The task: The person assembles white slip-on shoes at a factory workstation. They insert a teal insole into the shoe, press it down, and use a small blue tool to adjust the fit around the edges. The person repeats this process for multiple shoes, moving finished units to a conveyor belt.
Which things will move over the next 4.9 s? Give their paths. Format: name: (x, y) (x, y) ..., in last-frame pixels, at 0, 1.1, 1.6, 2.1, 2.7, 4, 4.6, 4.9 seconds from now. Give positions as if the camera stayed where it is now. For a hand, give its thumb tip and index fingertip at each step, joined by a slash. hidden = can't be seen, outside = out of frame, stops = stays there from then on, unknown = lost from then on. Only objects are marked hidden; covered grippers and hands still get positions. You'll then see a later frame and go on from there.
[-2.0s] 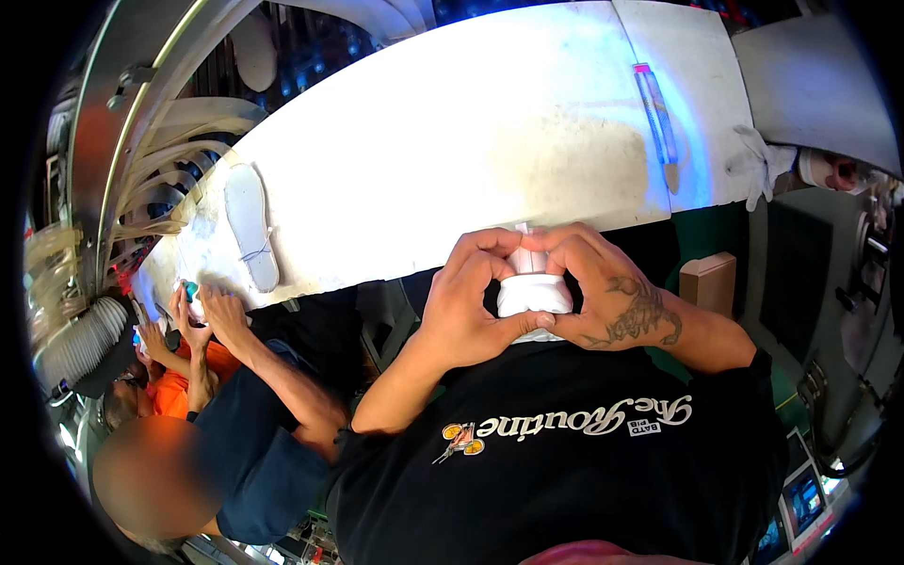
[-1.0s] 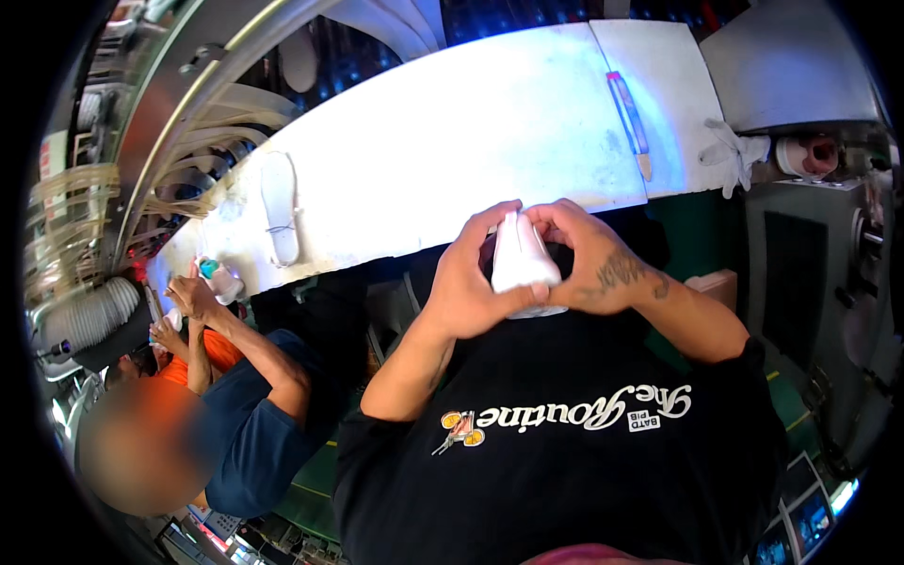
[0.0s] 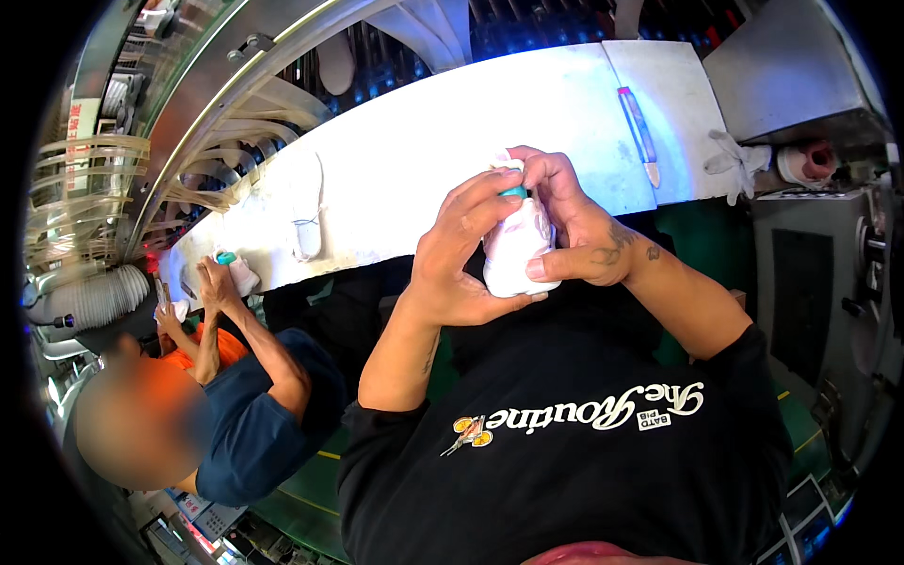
white-pink sneaker with teal insert: (518, 237) (442, 260) (436, 250) (440, 243) (437, 248) (530, 179) (530, 196) (536, 202)
blue blade tool with red end: (638, 134) (638, 134) (638, 134) (638, 134) (638, 134) (596, 153) (599, 210) (653, 183)
left hand: (536, 288)/(520, 197) (463, 293)/(431, 237) (455, 286)/(422, 224) (449, 282)/(418, 227) (456, 283)/(434, 229) (533, 222)/(515, 144) (521, 228)/(526, 170) (522, 229)/(526, 179)
right hand: (534, 277)/(515, 175) (480, 270)/(478, 252) (478, 262)/(478, 247) (478, 259)/(470, 183) (454, 263)/(460, 186) (584, 103)/(595, 131) (595, 172)/(602, 201) (628, 169)/(634, 163)

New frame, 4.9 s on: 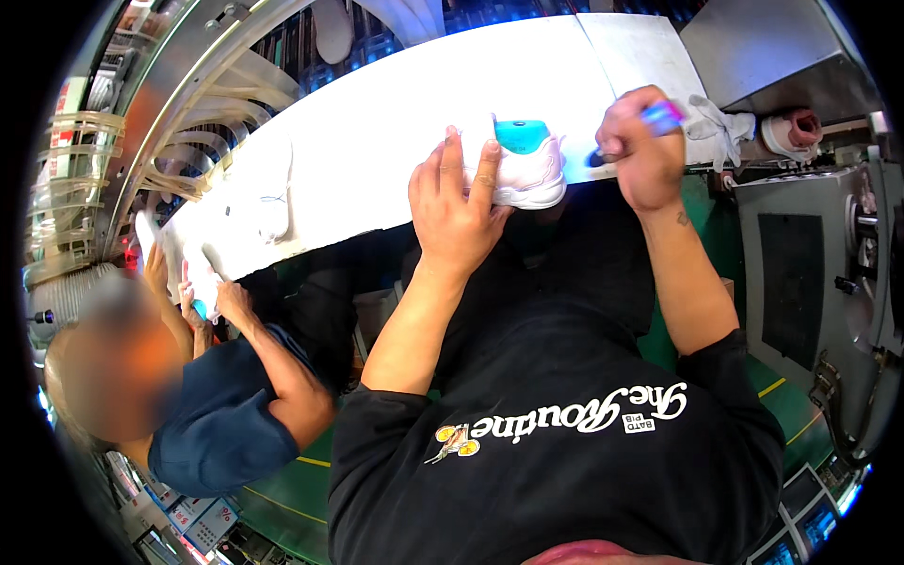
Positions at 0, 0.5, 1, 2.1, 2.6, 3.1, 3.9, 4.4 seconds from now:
white-pink sneaker with teal insert: (511, 167) (511, 163) (491, 154) (464, 164) (467, 156) (456, 159) (479, 171) (511, 162)
blue blade tool with red end: (636, 134) (542, 160) (520, 159) (575, 143) (573, 148) (573, 149) (593, 147) (614, 132)
left hand: (498, 200)/(499, 138) (500, 193)/(499, 136) (484, 190)/(496, 127) (472, 191)/(469, 131) (473, 187)/(471, 119) (464, 193)/(459, 123) (480, 205)/(479, 131) (501, 207)/(508, 127)
right hand: (607, 120)/(614, 116) (513, 194)/(528, 119) (495, 190)/(523, 118) (522, 158)/(546, 141) (522, 172)/(542, 139) (525, 173)/(539, 138) (554, 146)/(548, 154) (632, 81)/(618, 121)

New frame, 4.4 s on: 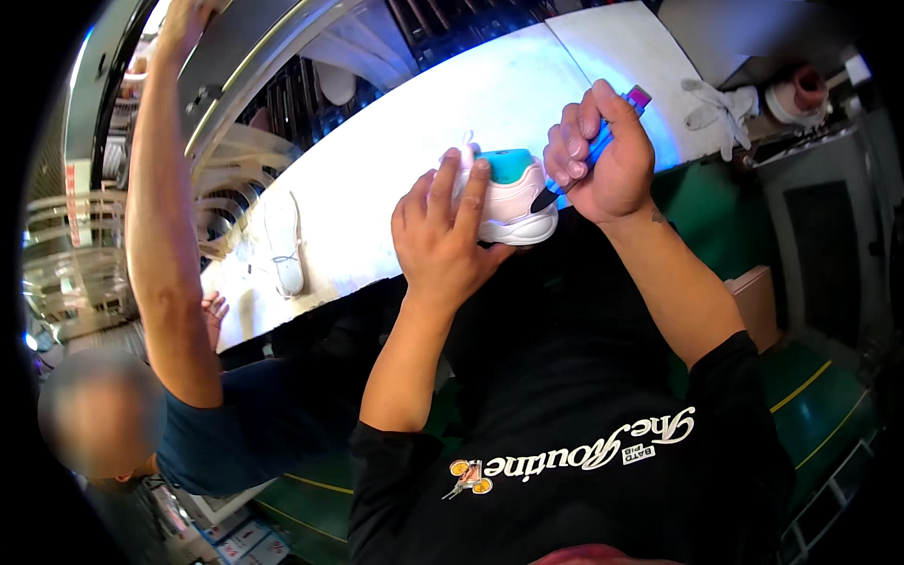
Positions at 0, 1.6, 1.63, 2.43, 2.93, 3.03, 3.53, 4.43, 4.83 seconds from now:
blue blade tool with red end: (593, 147) (593, 188) (587, 194) (577, 138) (595, 138) (585, 137) (586, 167) (600, 146) (586, 168)
left hand: (502, 241)/(487, 161) (506, 239)/(500, 174) (505, 238)/(498, 175) (507, 232)/(494, 164) (506, 240)/(501, 169) (506, 240)/(498, 170) (518, 237)/(497, 168) (516, 235)/(500, 168) (521, 231)/(501, 161)
right hand: (603, 83)/(598, 132) (614, 133)/(621, 179) (631, 124)/(636, 172) (549, 113)/(541, 107) (565, 142)/(556, 110) (566, 142)/(559, 118) (578, 135)/(577, 143) (599, 84)/(615, 126) (588, 110)/(598, 149)

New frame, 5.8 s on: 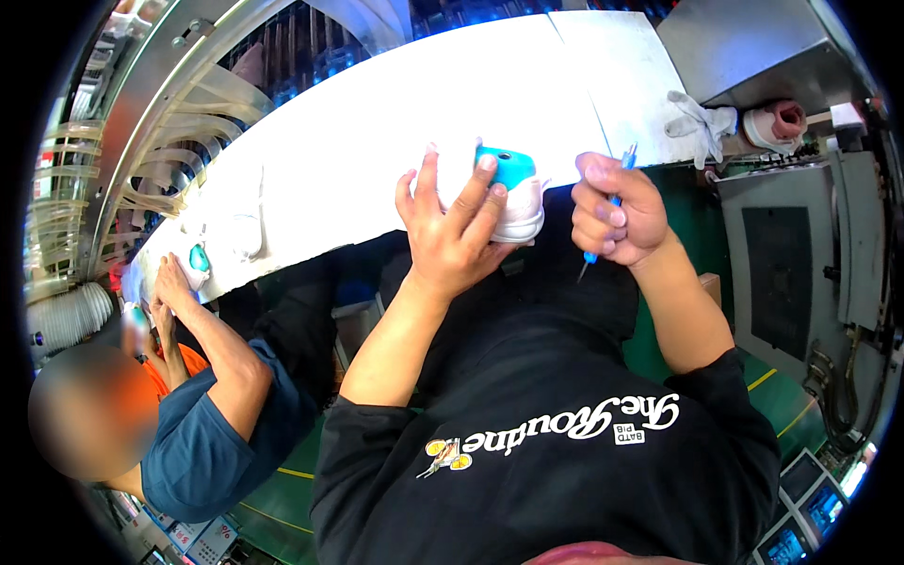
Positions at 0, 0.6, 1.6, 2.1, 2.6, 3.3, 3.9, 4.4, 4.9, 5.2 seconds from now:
white-pink sneaker with teal insert: (501, 195) (439, 199) (495, 158) (471, 159) (473, 149) (453, 188) (373, 216) (376, 219) (362, 220) (364, 218)
blue blade tool with red end: (609, 212) (541, 133) stops
left hand: (518, 228)/(495, 188) (476, 258)/(415, 184) (507, 195)/(489, 149) (463, 200)/(418, 141) (467, 195)/(422, 108) (437, 229)/(426, 119) (357, 238)/(337, 175) (399, 265)/(318, 186) (371, 247)/(309, 191) (367, 249)/(308, 199)
right hand: (589, 157)/(604, 181) (464, 233)/(422, 124) (486, 207)/(510, 111) (485, 190)/(517, 106) (493, 169)/(498, 99) (461, 243)/(440, 105) (408, 264)/(394, 136) (414, 255)/(384, 145) (394, 264)/(380, 151) (386, 247)/(377, 155)

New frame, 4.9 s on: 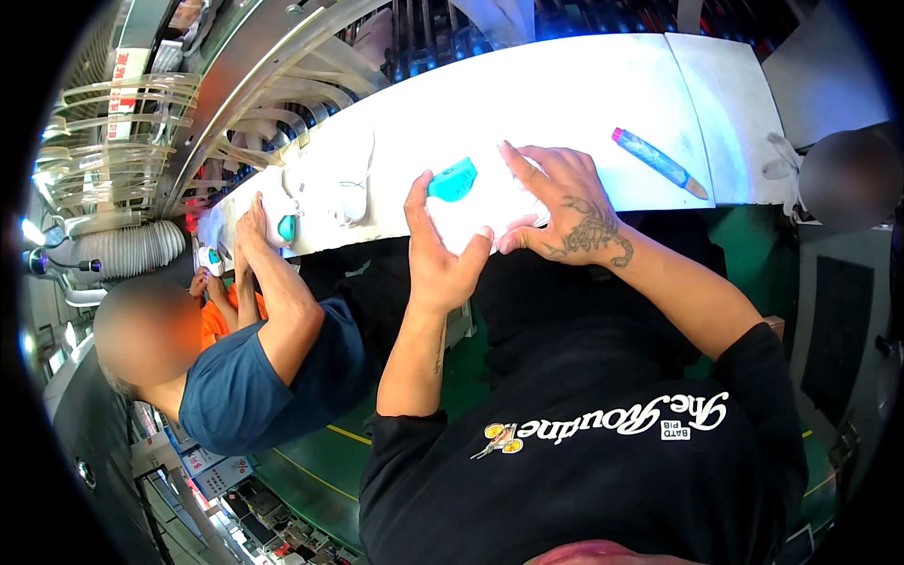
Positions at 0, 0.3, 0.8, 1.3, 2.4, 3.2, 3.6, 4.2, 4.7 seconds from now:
white-pink sneaker with teal insert: (480, 209) (473, 209) (509, 187) (617, 234) (696, 136) (750, 118) hidden hidden hidden
left hand: (484, 236)/(430, 172) (478, 236)/(427, 179) (498, 223)/(456, 158) (598, 246)/(576, 181) (601, 181)/(592, 156) (615, 192)/(605, 151) (621, 183)/(610, 152) (627, 186)/(614, 149) (634, 156)/(619, 121)
right hand: (503, 255)/(505, 146) (498, 238)/(501, 149) (520, 233)/(528, 146) (577, 291)/(615, 185) (671, 174)/(723, 164) (797, 152)/(783, 134) unknown

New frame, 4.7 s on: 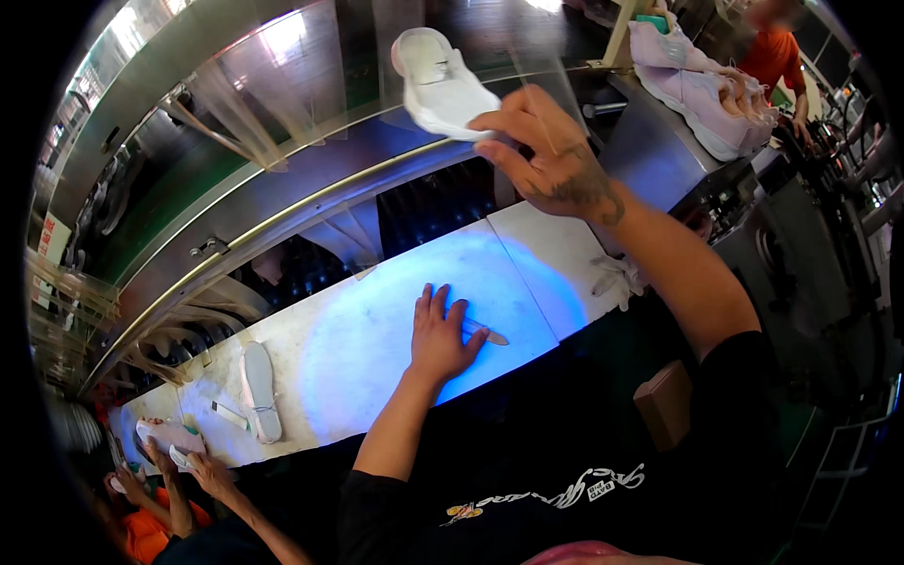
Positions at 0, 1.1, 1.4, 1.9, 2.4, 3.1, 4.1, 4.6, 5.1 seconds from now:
blue blade tool with red end: (473, 325) (473, 325) (473, 325) (473, 325) (473, 325) (474, 313) (492, 312) stops
lasted shoe upper with grey bottom: (258, 393) (258, 393) (258, 393) (258, 393) (261, 382) (325, 425) (399, 387) (394, 390) (389, 388)
white shoe sole: hidden hidden hidden (218, 121) (341, 218) (418, 333) (464, 366) (451, 376) (451, 376)
left hand: (482, 332)/(464, 307) (404, 388)/(372, 379) (408, 386)/(375, 377) (405, 377)/(376, 365) (281, 396)/(249, 383) (286, 417)/(275, 409) (411, 397)/(386, 357) (390, 366)/(377, 363) (384, 371)/(386, 352)
right hand: (485, 153)/(476, 131) (563, 29)/(559, 22) (529, 23)/(526, 15) (226, 128)/(221, 119) (382, 331)/(367, 329) (491, 330)/(493, 309) (469, 360)/(464, 349) (408, 384)/(406, 369) (410, 361)/(409, 358)

